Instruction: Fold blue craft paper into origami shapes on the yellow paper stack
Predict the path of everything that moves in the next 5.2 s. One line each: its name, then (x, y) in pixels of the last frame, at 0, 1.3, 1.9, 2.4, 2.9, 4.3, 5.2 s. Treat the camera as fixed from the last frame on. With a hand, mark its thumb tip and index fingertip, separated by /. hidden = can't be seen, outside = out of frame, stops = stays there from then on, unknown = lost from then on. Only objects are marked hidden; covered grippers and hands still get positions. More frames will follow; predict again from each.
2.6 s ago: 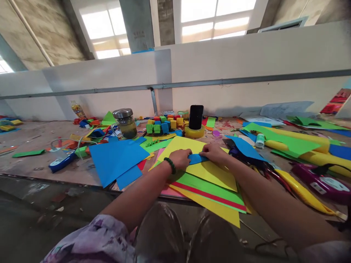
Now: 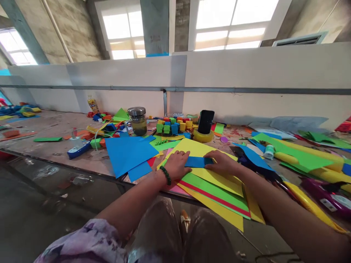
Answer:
small folded blue paper: (196, 162) (211, 158) (211, 155) (210, 158) (208, 164) (202, 173) (203, 173)
left hand: (191, 169)/(190, 152) (211, 154)/(213, 156) (216, 172)/(208, 140) (215, 167)/(214, 145) (206, 156)/(216, 157) (205, 152)/(201, 158) (205, 154)/(200, 160)
right hand: (206, 166)/(204, 158) (217, 154)/(220, 157) (222, 149)/(219, 153) (223, 146)/(221, 152) (218, 147)/(218, 150) (208, 154)/(208, 154) (210, 154)/(209, 154)

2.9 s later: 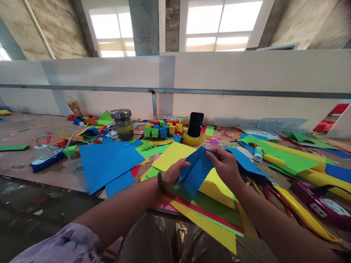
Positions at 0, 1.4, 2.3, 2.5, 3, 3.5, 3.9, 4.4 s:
small folded blue paper: (196, 171) (190, 181) (190, 182) (190, 183) (189, 185) (191, 183) (192, 182) (191, 179)
left hand: (193, 162)/(204, 162) (193, 158)/(189, 164) (192, 160)/(188, 166) (192, 161)/(187, 168) (192, 170)/(190, 168) (190, 201)/(193, 197) (198, 208)/(193, 198) (197, 190)/(197, 190)
right hand: (206, 151)/(207, 155) (196, 159)/(196, 159) (198, 159)/(197, 159) (197, 160)/(197, 160) (194, 163)/(193, 164) (192, 166)/(193, 168) stops

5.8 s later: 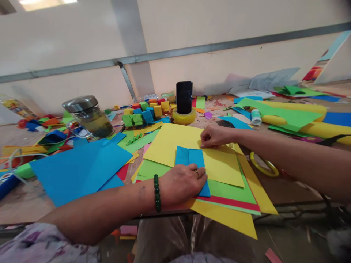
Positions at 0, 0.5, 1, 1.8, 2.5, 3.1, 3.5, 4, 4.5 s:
small folded blue paper: (192, 163) (191, 162) (191, 161) (189, 161) (189, 168) (187, 167) (185, 170) (187, 165) (185, 158)
left hand: (199, 182)/(200, 180) (199, 187)/(201, 184) (204, 190)/(205, 182) (206, 196)/(204, 190) (229, 253)/(219, 201) (221, 254)/(213, 202) (223, 255)/(213, 208) (218, 253)/(213, 209) (186, 187)/(173, 157)
right hand: (200, 149)/(207, 147) (197, 156)/(204, 152) (201, 162)/(206, 156) (198, 166)/(203, 158) (204, 177)/(202, 158) (199, 166)/(203, 154) (202, 194)/(204, 173) (201, 158)/(206, 149) unknown

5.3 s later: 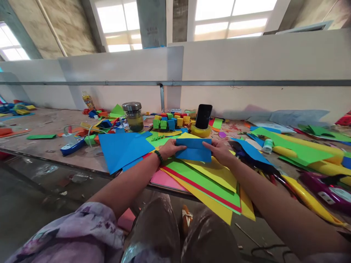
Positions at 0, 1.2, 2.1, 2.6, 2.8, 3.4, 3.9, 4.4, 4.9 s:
small folded blue paper: (194, 150) (197, 149) (196, 152) (190, 149) (194, 140) (193, 145) (201, 148) (191, 139) (190, 155)
left hand: (189, 148)/(187, 146) (198, 152)/(200, 154) (200, 159)/(199, 159) (187, 154)/(196, 144) (183, 144)/(187, 133) (189, 138)/(186, 142) (194, 148)/(194, 151) (185, 133)/(190, 142) (192, 154)/(189, 148)
right hand: (202, 144)/(201, 145) (200, 146)/(201, 148) (206, 143)/(205, 150) (207, 143)/(211, 149) (209, 141)/(213, 146) (190, 164)/(198, 168) (193, 155)/(193, 154) (196, 148)/(197, 152) (206, 147)/(202, 140)

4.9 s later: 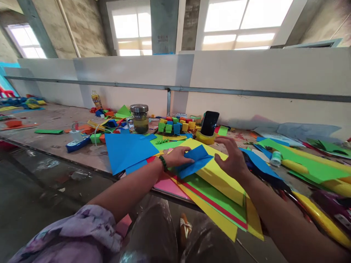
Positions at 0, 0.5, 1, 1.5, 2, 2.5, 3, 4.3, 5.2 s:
small folded blue paper: (195, 161) (195, 167) (189, 164) (188, 160) (190, 160) (189, 161) (190, 161) (199, 175) (202, 172)
left hand: (198, 161)/(194, 155) (189, 168)/(196, 154) (185, 155)/(187, 147) (181, 150)/(181, 138) (199, 192)/(193, 171) (194, 192)/(184, 174) (181, 161)/(178, 154) (181, 178)/(189, 176) (195, 183)/(200, 177)
right hand: (213, 155)/(209, 148) (207, 170)/(203, 172) (212, 169)/(201, 169) (200, 162)/(199, 156) (196, 164)/(198, 160) (202, 165)/(206, 148) (204, 162)/(207, 157) (215, 189)/(207, 179) (213, 177)/(211, 173)

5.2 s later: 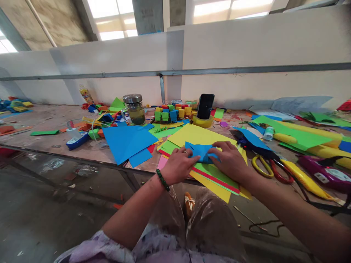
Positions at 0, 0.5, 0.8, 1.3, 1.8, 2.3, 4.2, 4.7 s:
small folded blue paper: (200, 153) (200, 153) (200, 153) (202, 155) (195, 160) (209, 161) (207, 157) (207, 158)
left hand: (195, 163)/(199, 157) (200, 179)/(190, 164) (191, 159)/(181, 162) (188, 149)/(192, 140) (187, 176)/(196, 168) (201, 173)/(201, 155) (193, 160)/(194, 154) (193, 173)/(190, 168)
right hand: (211, 156)/(209, 153) (215, 167)/(210, 168) (224, 166)/(217, 167) (225, 162)/(218, 159) (193, 176)/(194, 167) (222, 166)/(214, 167) (218, 160)/(216, 154) (236, 173)/(226, 176)

